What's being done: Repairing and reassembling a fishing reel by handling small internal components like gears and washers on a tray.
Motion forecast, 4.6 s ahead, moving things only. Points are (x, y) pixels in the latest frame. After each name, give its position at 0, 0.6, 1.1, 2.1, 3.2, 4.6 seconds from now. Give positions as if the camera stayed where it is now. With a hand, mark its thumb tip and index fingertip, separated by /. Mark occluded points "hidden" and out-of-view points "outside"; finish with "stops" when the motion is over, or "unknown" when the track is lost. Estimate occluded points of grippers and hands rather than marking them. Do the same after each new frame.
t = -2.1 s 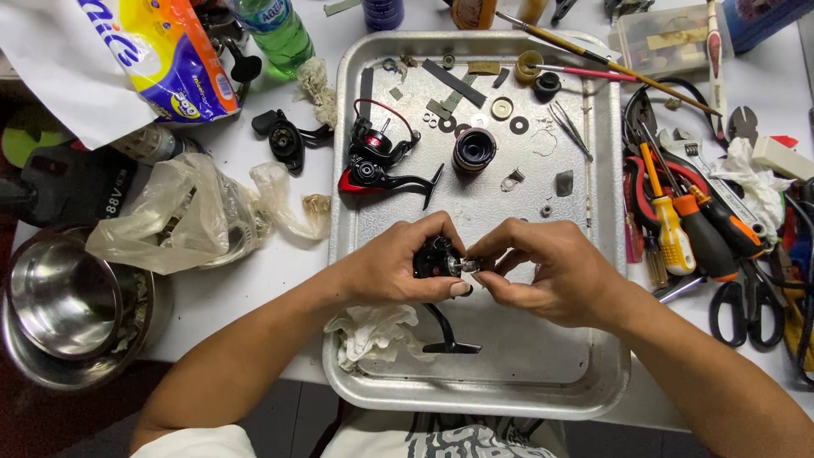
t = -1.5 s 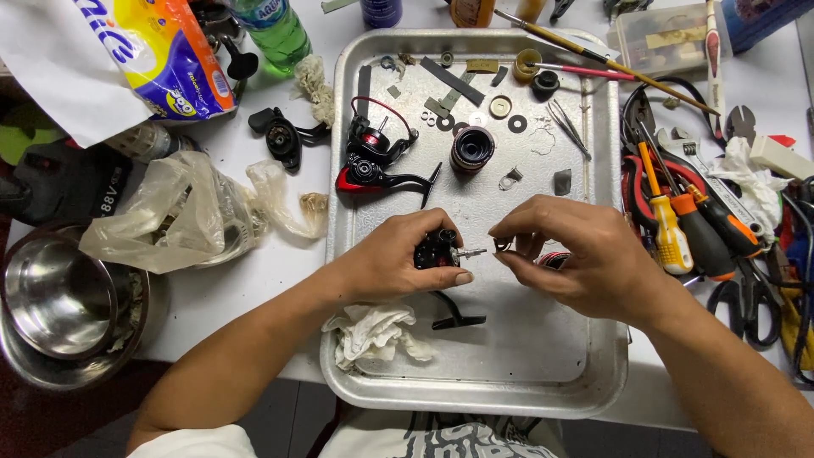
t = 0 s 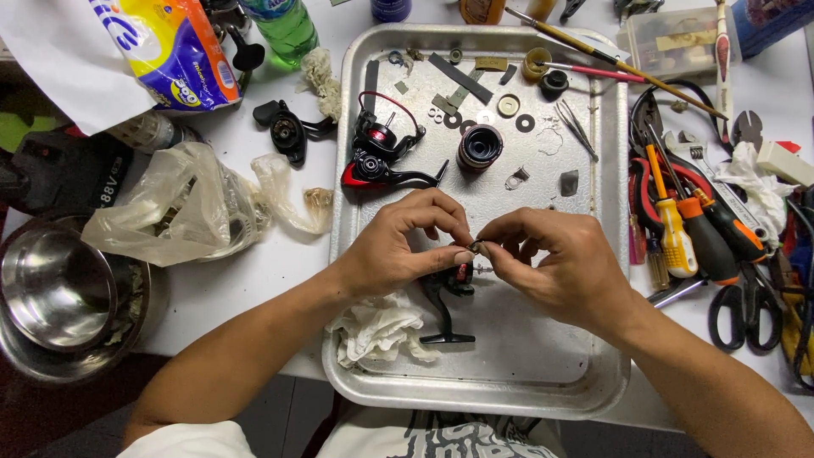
left hand: (470, 257)/(468, 244) (470, 255)/(470, 244) (468, 254)/(471, 242) (462, 244)/(464, 236) stops

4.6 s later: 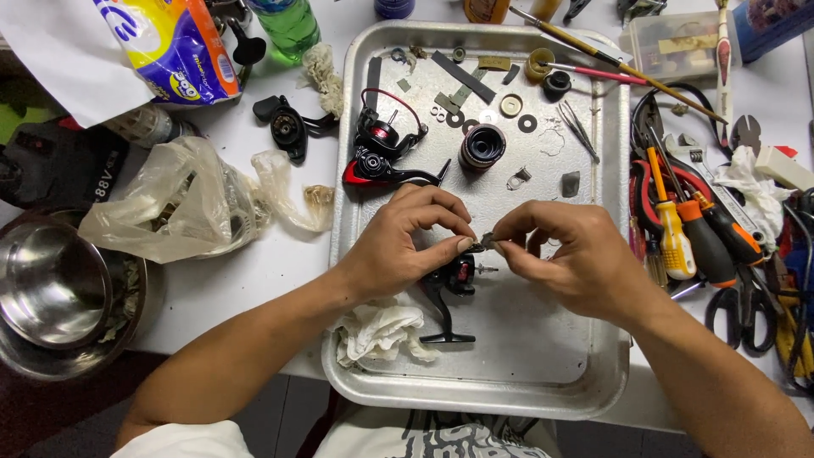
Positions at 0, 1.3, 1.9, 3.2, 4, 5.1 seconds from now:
crumpled white tissue: (379, 327) (379, 327) (379, 327) (457, 262) (468, 268) (465, 274)
left hand: (468, 242)/(470, 235) (473, 253)/(471, 252) (474, 254)/(471, 269) (453, 243)/(454, 222) (462, 254)/(464, 251) (464, 260)/(463, 255)
right hand: (501, 247)/(497, 241) (495, 248)/(496, 253) (484, 248)/(484, 266) (494, 257)/(488, 247) (480, 252)/(475, 246) (484, 256)/(477, 256)

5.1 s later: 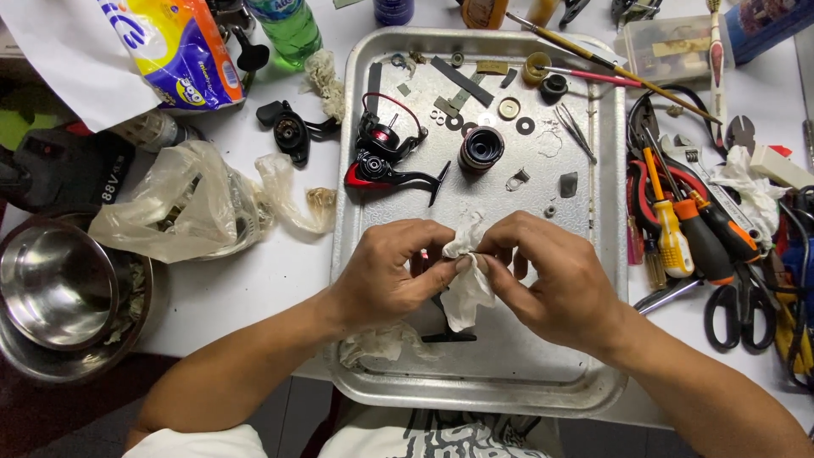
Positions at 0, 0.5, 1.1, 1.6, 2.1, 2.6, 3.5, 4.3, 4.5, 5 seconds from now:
thin dark washer: hidden hidden hidden hidden hidden hidden (533, 206) (457, 221) (438, 225) (441, 221)
crumpled white tissue: (466, 270) (468, 269) (472, 281) (468, 278) (471, 280) (467, 280) (385, 286) (386, 312) stops
left hand: (465, 257)/(463, 253) (463, 253)/(467, 249) (471, 274)/(468, 269) (468, 272)/(469, 265) (462, 276)/(471, 267) (459, 275)/(468, 268) (407, 316)/(407, 255) (447, 254)/(444, 250) (432, 231)/(429, 230) (434, 226)/(433, 221)
right hand: (484, 254)/(477, 253) (486, 259)/(481, 256) (486, 274)/(488, 271) (487, 261)/(479, 260) (489, 273)/(493, 271) (483, 270)/(481, 274) (540, 218)/(538, 214) (510, 230)/(509, 222) (562, 172)/(562, 160) (552, 172)/(545, 150)

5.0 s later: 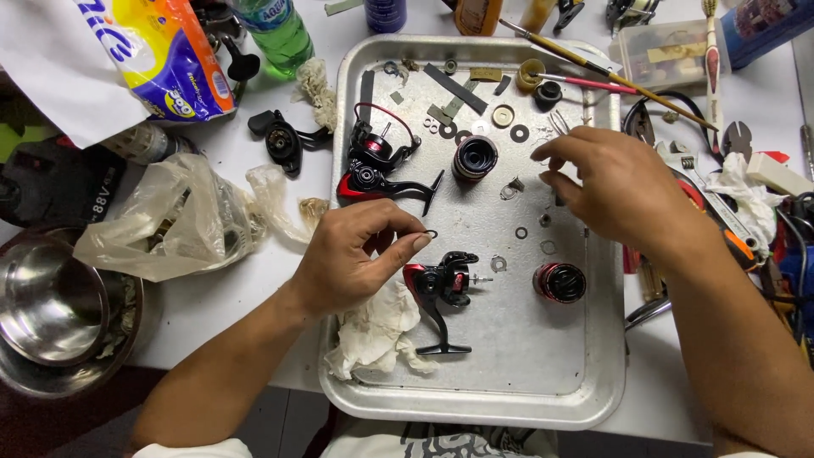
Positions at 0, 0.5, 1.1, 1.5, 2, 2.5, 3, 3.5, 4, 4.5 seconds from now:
thin dark washer: (431, 234) (436, 234) (440, 236) (443, 239) (450, 248) (449, 247) (446, 250) (444, 257) (513, 243) (450, 256)
thin dark washer: (520, 233) (520, 233) (518, 229) (509, 231) (456, 250) (447, 249) (443, 252) (441, 258) hidden hidden
left hand: (424, 240)/(423, 234) (429, 239)/(430, 239) (435, 243)/(432, 247) (439, 243)/(438, 247) (442, 256)/(445, 249) (441, 254)/(444, 252) (441, 261)/(447, 251) (441, 272)/(450, 252) (438, 260)/(444, 232) (448, 270)/(454, 247)
right hand: (545, 180)/(538, 157) (523, 241)/(524, 220) (523, 234)/(527, 220) (518, 241)/(519, 229) (461, 251)/(467, 252) (450, 260)/(450, 234) (445, 261)/(449, 242) (445, 268)/(443, 246) (515, 256)/(500, 238) (456, 262)/(451, 243)

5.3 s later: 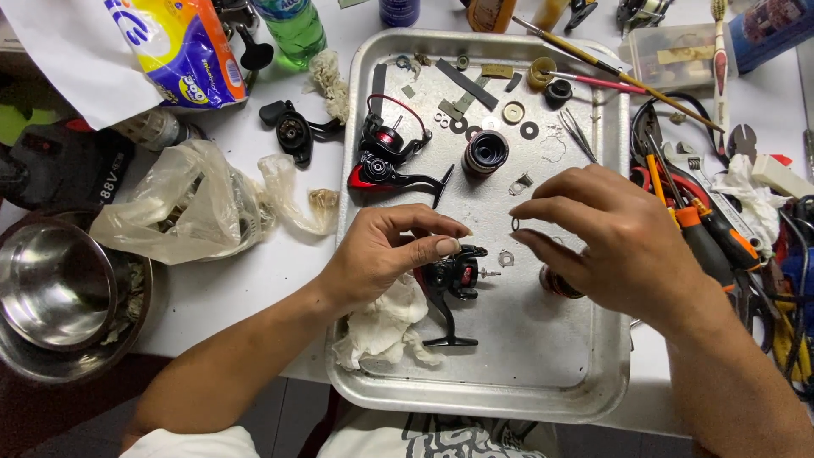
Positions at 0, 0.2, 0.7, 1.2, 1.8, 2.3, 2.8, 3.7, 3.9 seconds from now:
thin dark washer: (515, 224) (532, 215) (523, 220) stops
thin dark washer: hidden hidden hidden (518, 207) (532, 215) stops
left hand: (453, 247)/(464, 231) (453, 242)/(464, 225) (456, 247)/(470, 235) (450, 244)/(451, 238) (425, 211)/(412, 227) (444, 253)/(451, 224) (454, 304)/(468, 245) (446, 306)/(466, 254) (448, 305)/(466, 253)
right hand: (515, 234)/(515, 213) (536, 226)/(532, 210) (498, 241)/(500, 214) (521, 217)/(514, 201) (534, 229)/(528, 206) (566, 219)/(563, 202) (526, 270)/(524, 250) (514, 268)/(510, 263) (511, 270)/(515, 267)

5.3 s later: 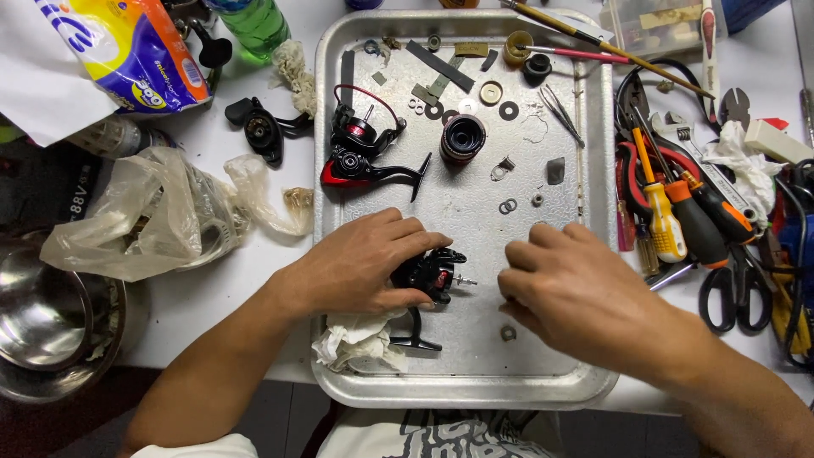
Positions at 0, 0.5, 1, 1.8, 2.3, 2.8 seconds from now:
black and red reel body without bail wire: (427, 274) (424, 278) (427, 273) (416, 256) (418, 255) (414, 249)
left hand: (431, 307)/(447, 242) (426, 249)/(405, 246) (444, 295)/(445, 235) (437, 290)/(435, 231) (444, 292)/(424, 236) (446, 280)/(434, 222)
right hand: (502, 313)/(513, 298) (525, 203)/(550, 200) (501, 256)/(508, 240) (618, 120)/(626, 122) (684, 72)/(694, 78) (686, 134)/(696, 134)

